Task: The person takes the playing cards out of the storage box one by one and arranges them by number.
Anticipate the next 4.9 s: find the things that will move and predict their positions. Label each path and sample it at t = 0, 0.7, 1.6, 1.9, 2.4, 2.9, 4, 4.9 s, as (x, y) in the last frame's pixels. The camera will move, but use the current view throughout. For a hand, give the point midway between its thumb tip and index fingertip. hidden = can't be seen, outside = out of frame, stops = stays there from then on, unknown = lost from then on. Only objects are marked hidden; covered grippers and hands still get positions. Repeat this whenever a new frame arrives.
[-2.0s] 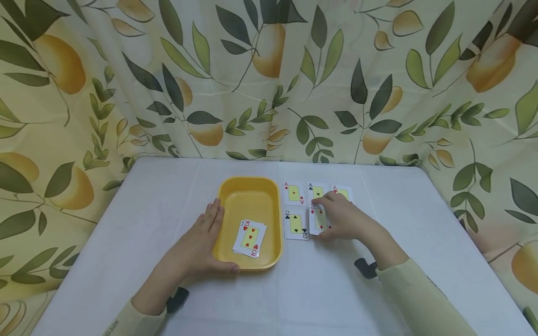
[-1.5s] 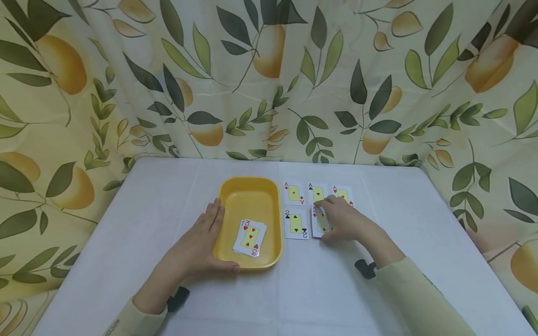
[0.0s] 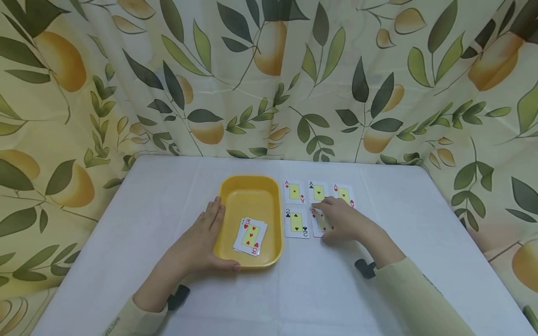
three of hearts playing card: (251, 235) (251, 235) (250, 237) (250, 237) (248, 237) (249, 231) (270, 214) (294, 224)
right hand: (325, 221) (281, 217) (254, 246) (253, 242) (250, 243) (254, 234) (275, 215) (299, 224)

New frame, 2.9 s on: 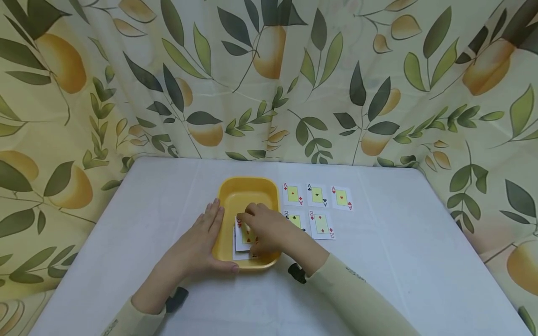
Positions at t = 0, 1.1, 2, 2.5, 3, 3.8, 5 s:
three of hearts playing card: (248, 232) (269, 216) (293, 225) (302, 240) (299, 255) (298, 259) hidden
right hand: (253, 235) (274, 216) (297, 226) (307, 242) (302, 256) (302, 252) (251, 246)

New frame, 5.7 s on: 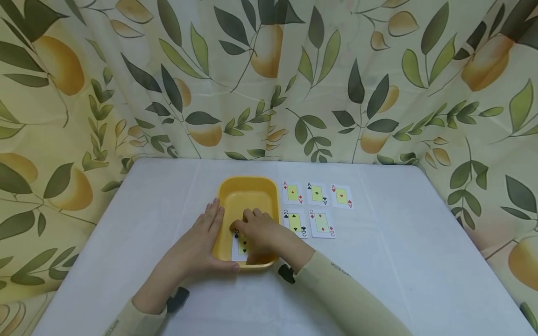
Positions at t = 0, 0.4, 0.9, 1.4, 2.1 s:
three of spades playing card: (245, 244) (245, 247) (246, 243) (251, 233) (288, 228)
right hand: (246, 249) (249, 249) (245, 252) (252, 234) (285, 228)

